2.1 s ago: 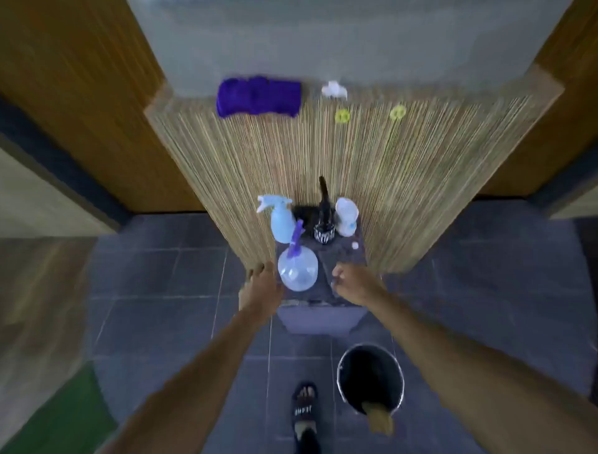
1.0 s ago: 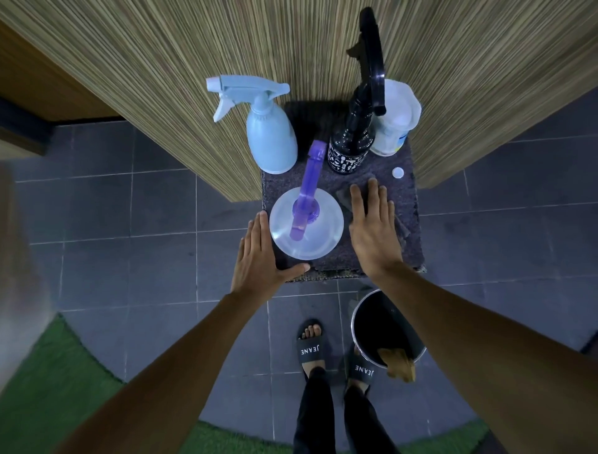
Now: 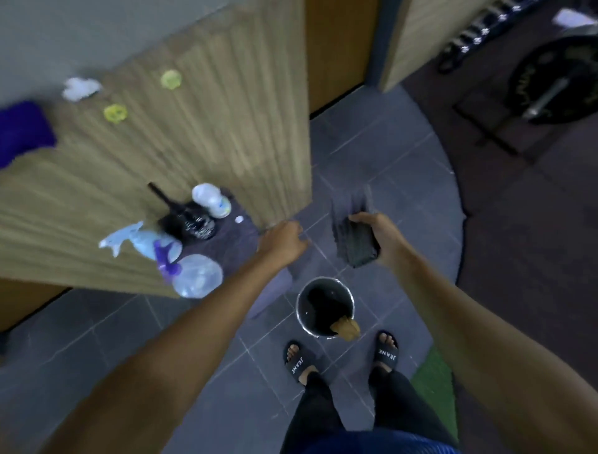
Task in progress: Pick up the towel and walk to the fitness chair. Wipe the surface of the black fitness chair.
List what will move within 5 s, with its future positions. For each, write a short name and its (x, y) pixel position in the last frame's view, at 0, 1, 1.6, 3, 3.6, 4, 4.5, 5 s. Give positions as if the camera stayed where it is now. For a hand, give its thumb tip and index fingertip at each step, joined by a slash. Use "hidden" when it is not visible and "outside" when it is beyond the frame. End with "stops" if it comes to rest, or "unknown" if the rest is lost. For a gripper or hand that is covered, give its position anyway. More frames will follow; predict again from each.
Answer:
gray folded towel: (355, 229) outside outside outside outside outside outside outside
left hand: (314, 240)/(307, 239) outside outside outside outside outside outside outside
right hand: (354, 220)/(351, 217) outside outside outside outside outside outside outside

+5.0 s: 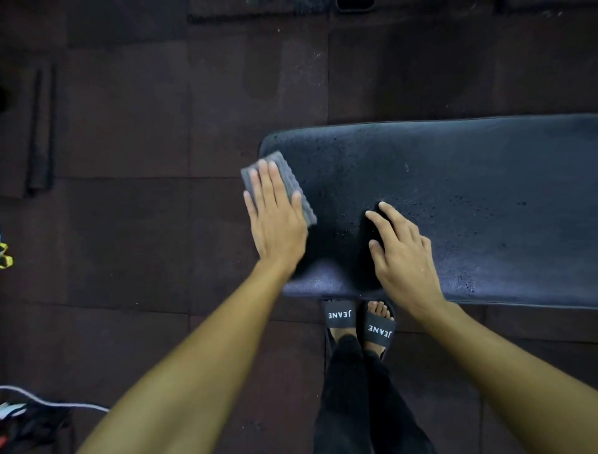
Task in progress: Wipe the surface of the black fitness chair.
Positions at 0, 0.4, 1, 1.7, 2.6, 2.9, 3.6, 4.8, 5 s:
gray folded towel: (278, 193) (321, 195) (368, 166) (401, 161) (403, 250) (367, 228) (425, 232) (481, 210) (477, 170)
left hand: (289, 187)/(265, 163) (334, 209)/(318, 178) (387, 171)/(367, 139) (419, 161)/(404, 128) (410, 262)/(399, 228) (382, 230)/(359, 201) (444, 230)/(419, 200) (493, 212)/(470, 180) (500, 167)/(471, 138)
right hand: (376, 242)/(372, 212) (383, 243)/(372, 216) (465, 190)/(490, 154) (468, 189)/(490, 152) (474, 194)/(492, 157) (571, 234)/(586, 203) (583, 251)/(597, 216) outside outside

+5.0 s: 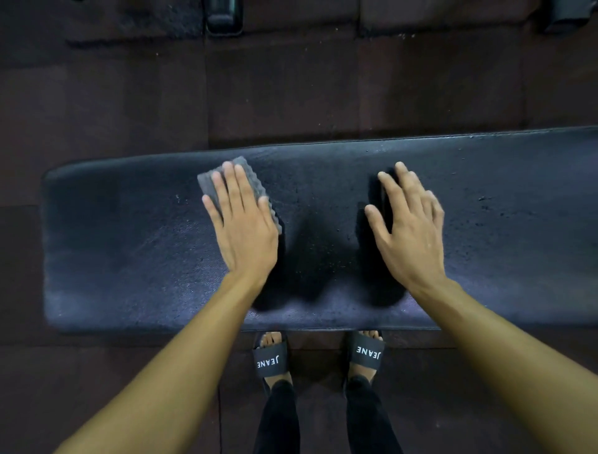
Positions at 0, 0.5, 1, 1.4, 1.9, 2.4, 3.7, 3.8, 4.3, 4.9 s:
gray folded towel: (239, 199) (279, 209) (355, 233) (308, 207) (285, 250) (422, 252) (451, 166) (461, 185) (462, 178) (503, 182)
left hand: (257, 195)/(231, 168) (293, 213)/(271, 180) (364, 245)/(350, 210) (334, 213)/(311, 181) (302, 254)/(278, 224) (448, 268)/(430, 233) (476, 170)/(458, 133) (477, 201)/(461, 162) (486, 179)/(460, 147) (403, 197)/(385, 167)
right hand: (380, 206)/(393, 174) (404, 209)/(417, 171) (406, 212)/(418, 174) (406, 209)/(417, 171) (407, 209)/(415, 172) (495, 241)/(504, 206) (499, 242)/(503, 206) (511, 241)/(509, 208) (566, 209)/(582, 172) (456, 187)/(464, 150)

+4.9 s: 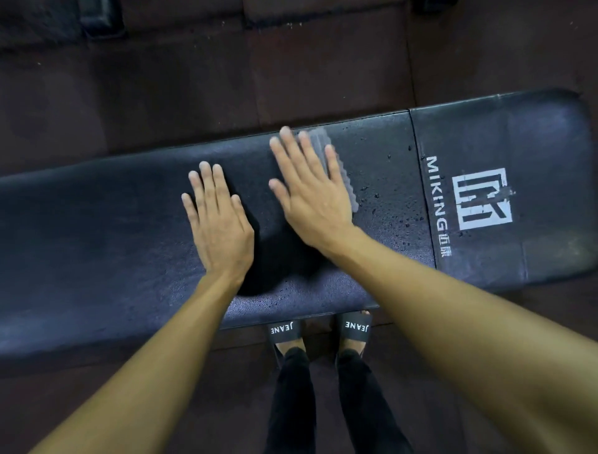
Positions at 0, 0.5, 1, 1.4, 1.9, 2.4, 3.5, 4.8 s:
gray folded towel: (322, 172) (394, 219) (386, 214) (298, 259) (399, 232) (450, 135) (588, 218) (523, 222)
left hand: (228, 198)/(208, 169) (227, 199)/(207, 171) (226, 201)/(207, 172) (226, 198)/(210, 166) (273, 206)/(257, 175) (369, 175)/(358, 142) (376, 171)/(364, 137) (377, 170)/(363, 137)
right hand: (277, 182)/(283, 144) (362, 231)/(377, 197) (366, 215)/(380, 182) (270, 261)/(269, 230) (368, 238)/(377, 202) (442, 148)/(440, 106) (559, 215)/(579, 187) (500, 222)/(515, 191)

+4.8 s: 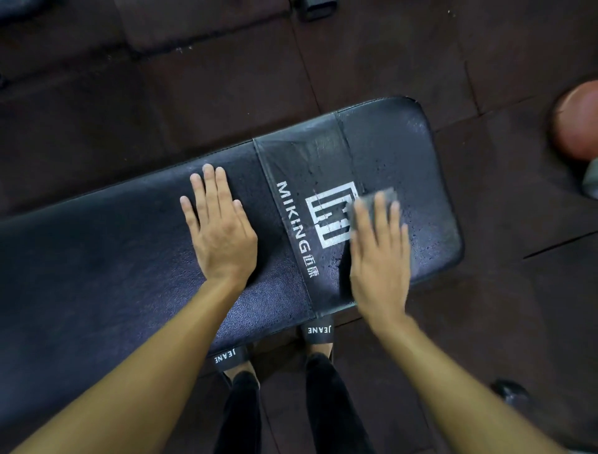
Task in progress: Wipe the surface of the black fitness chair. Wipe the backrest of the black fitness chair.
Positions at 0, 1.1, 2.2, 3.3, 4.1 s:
gray folded towel: (377, 229) (327, 205) hidden hidden hidden
left hand: (229, 203)/(209, 173) (212, 200)/(197, 170) unknown
right hand: (358, 233)/(365, 200) (325, 195)/(320, 159) unknown

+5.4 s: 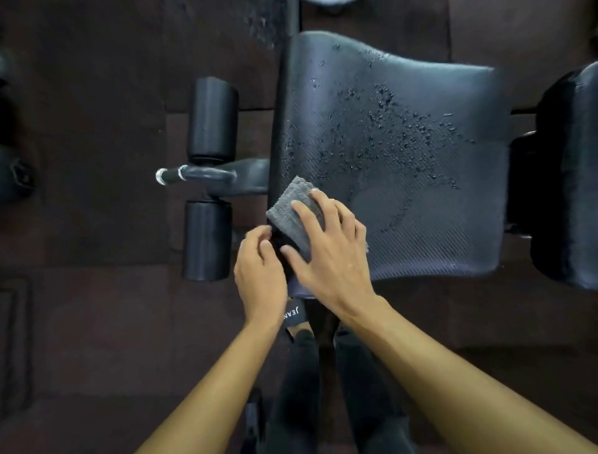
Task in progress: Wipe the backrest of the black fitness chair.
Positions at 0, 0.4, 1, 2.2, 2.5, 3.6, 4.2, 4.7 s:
gray folded towel: (305, 213) (315, 210) (300, 190) (351, 104) (311, 93) (375, 170) (348, 136) (399, 231)
left hand: (259, 242)/(267, 226) (333, 200)/(287, 192) (297, 165)/(267, 159) (366, 112)/(354, 74) (323, 79)/(294, 50) (390, 178)/(378, 140) (367, 136)/(348, 100) (359, 197)/(352, 166)
right hand: (294, 246)/(299, 205) (394, 196)/(405, 173) (390, 200)/(404, 171) (423, 124)/(446, 95) (425, 122)/(447, 95) (457, 169)/(460, 142) (448, 199)/(464, 165) (412, 218)/(418, 185)

